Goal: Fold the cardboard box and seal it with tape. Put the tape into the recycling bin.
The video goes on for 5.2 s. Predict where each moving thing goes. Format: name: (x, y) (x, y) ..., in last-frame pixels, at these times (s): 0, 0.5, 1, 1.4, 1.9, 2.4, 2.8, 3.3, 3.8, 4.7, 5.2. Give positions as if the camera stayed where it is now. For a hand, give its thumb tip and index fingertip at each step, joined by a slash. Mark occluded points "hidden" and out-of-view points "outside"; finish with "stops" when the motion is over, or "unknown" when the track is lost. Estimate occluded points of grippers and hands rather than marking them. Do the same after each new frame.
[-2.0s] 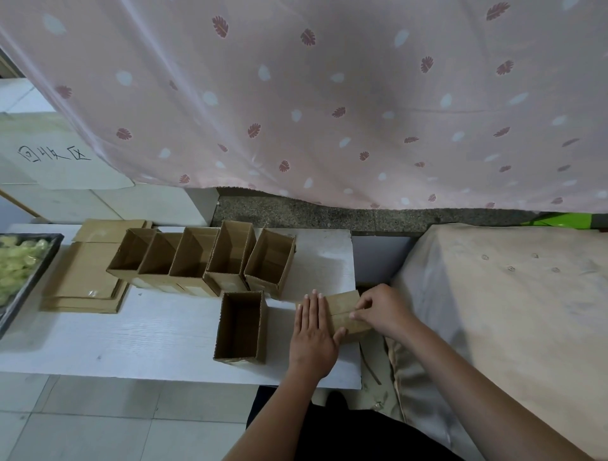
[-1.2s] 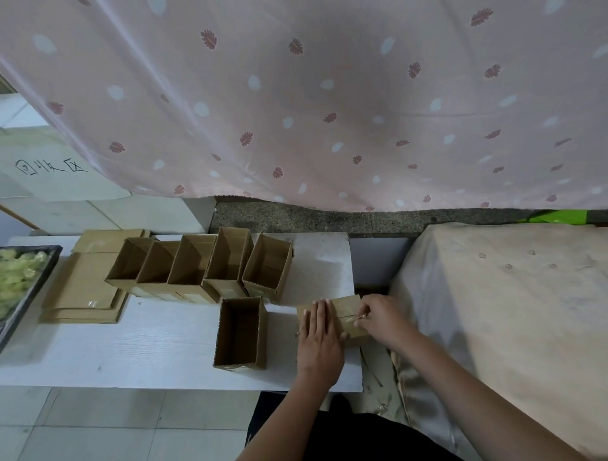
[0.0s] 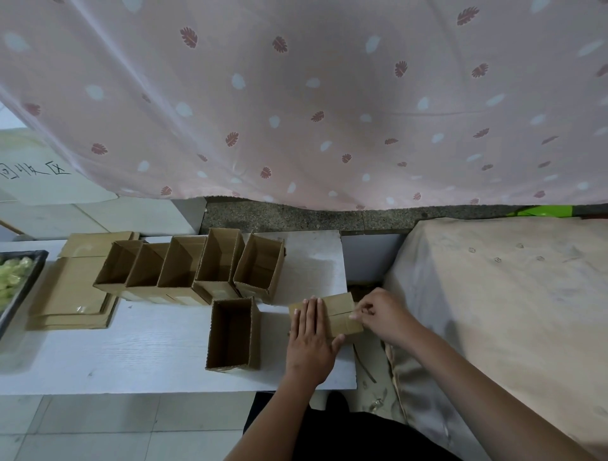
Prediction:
crumpled clear packing tape: (359, 313) (368, 313) (356, 304) (353, 310) (345, 315) (346, 314) (357, 306) (344, 303) (246, 285) outside outside
left hand: (343, 332)/(316, 298) (342, 332)/(316, 298) (343, 330)/(337, 279) (324, 339)/(309, 293) (337, 327)/(319, 296) (337, 326)/(319, 296) (339, 328)/(326, 295) (327, 311)/(313, 287) (205, 292)/(187, 278) outside outside
right hand: (350, 314)/(355, 313) (370, 313)/(377, 311) (341, 307)/(346, 301) (354, 314)/(362, 312) (348, 322)/(343, 313) (335, 316)/(341, 312) (353, 305)/(346, 294) (334, 306)/(341, 297) (238, 298)/(238, 272) outside outside

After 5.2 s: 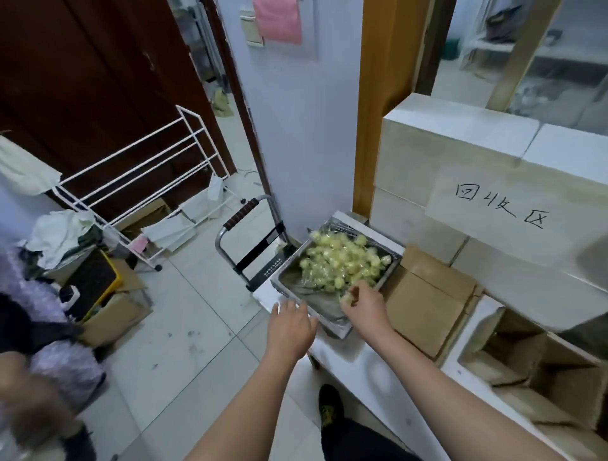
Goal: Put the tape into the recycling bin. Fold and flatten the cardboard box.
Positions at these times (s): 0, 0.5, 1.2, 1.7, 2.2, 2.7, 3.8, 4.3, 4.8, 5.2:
left hand: (309, 312)/(301, 307) (293, 271)/(286, 268) (281, 240)/(280, 239) (327, 236)/(333, 231) (393, 294)/(397, 284) (527, 451)/(520, 421) outside outside outside outside
right hand: (345, 300)/(348, 296) (312, 255)/(312, 246) (303, 254)/(302, 248) (339, 244)/(364, 241) (404, 326)/(425, 334) outside outside outside outside outside

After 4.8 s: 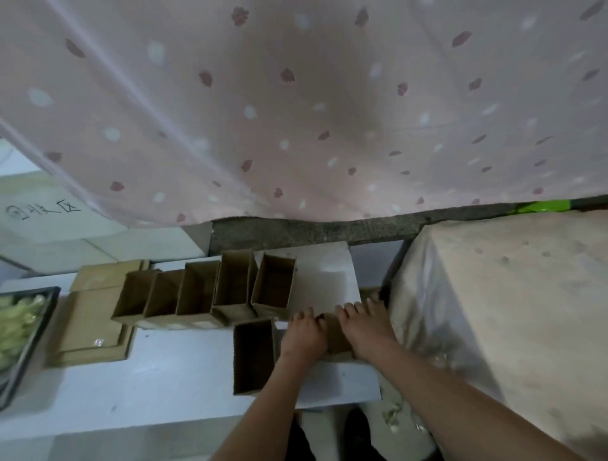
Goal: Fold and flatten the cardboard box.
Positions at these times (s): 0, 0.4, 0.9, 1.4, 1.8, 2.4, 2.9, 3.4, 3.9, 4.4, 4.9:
small brown cardboard box: (336, 335) (343, 304) (345, 329) (342, 332) (341, 337) (345, 330) (357, 324) (353, 313) (352, 338) (342, 353) (335, 346)
left hand: (320, 323)/(315, 317) (322, 288)/(324, 307) (333, 337)/(332, 336) (338, 331)/(308, 307) (322, 331)/(307, 328) (329, 322)/(329, 323) (342, 314)/(328, 302) (327, 324)/(323, 321) (325, 333)/(320, 319) (318, 344)/(306, 333) (329, 345)/(325, 319)
right hand: (361, 347)/(340, 303) (346, 338)/(366, 293) (348, 323)/(365, 313) (366, 323)/(364, 325) (344, 335)/(378, 315) (375, 312)/(373, 309) (381, 323)/(380, 320) (382, 327)/(386, 323) (368, 314)/(374, 307) (359, 342)/(368, 334) (339, 340)/(343, 317)

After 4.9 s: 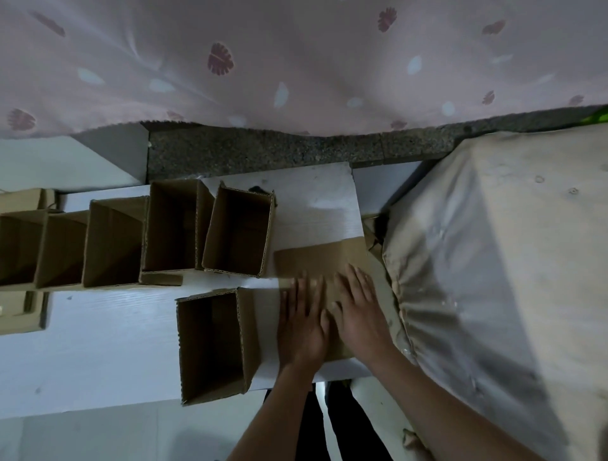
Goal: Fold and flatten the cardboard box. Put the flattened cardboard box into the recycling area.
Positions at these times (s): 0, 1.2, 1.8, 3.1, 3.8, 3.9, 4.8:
small brown cardboard box: (328, 299) (336, 308) (317, 349) outside outside outside outside
left hand: (322, 309)/(317, 276) (320, 315)/(276, 296) (287, 352)/(239, 325) outside outside outside outside
right hand: (336, 303)/(341, 273) (348, 307)/(371, 296) (347, 328)/(379, 298) outside outside outside outside

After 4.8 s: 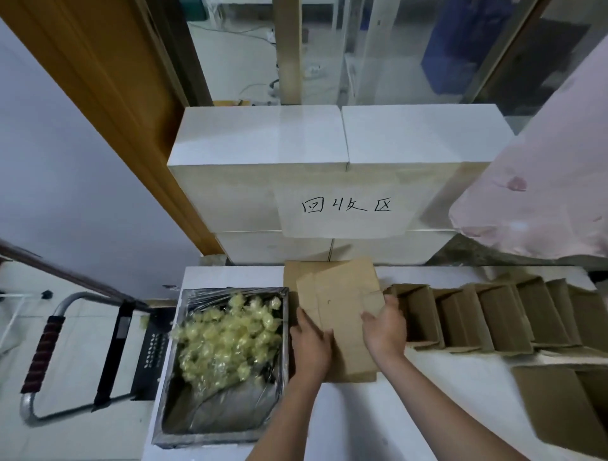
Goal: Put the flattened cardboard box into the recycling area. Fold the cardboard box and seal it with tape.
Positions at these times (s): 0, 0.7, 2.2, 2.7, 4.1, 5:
small brown cardboard box: (342, 318) (330, 316) (329, 308) stops
small brown cardboard box: (567, 407) (567, 407) (567, 407) (567, 407) (570, 403) (604, 421)
left hand: (329, 329)/(297, 310) (324, 319)/(312, 295) (327, 301)/(317, 284) (361, 317)/(347, 297) (605, 435)/(566, 401) outside
right hand: (365, 311)/(378, 300) (344, 299)/(361, 298) (351, 301)/(350, 277) (381, 322)/(395, 306) outside outside

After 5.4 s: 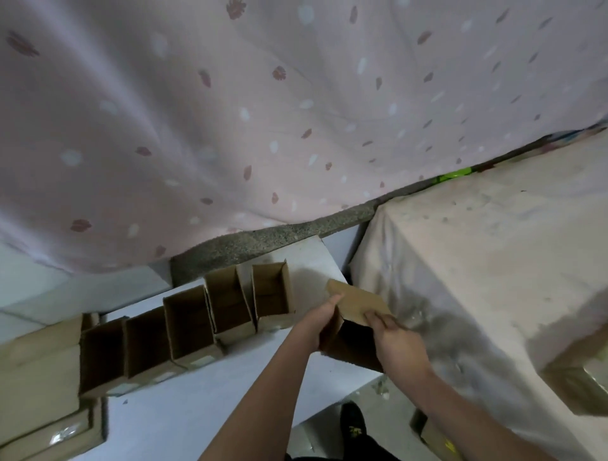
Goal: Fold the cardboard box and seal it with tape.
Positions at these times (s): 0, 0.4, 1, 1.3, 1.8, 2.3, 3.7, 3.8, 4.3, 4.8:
small brown cardboard box: (356, 325) (345, 320) (330, 338) (332, 340) (330, 338) (329, 338) stops
left hand: (343, 294)/(335, 318) (365, 325)/(327, 291) (335, 353)/(327, 314) (347, 353)/(326, 316) (343, 350)/(322, 317) (343, 352)/(317, 317) (344, 347)/(322, 315) (342, 347)/(317, 316) stops
right hand: (382, 334)/(366, 305) (385, 327)/(388, 274) (348, 359)/(340, 310) (341, 339)/(335, 314) (340, 337)/(339, 331) (338, 337)/(335, 319) (334, 336)/(338, 301) (332, 335)/(334, 300) (334, 337)/(332, 302) (337, 338)/(332, 307)

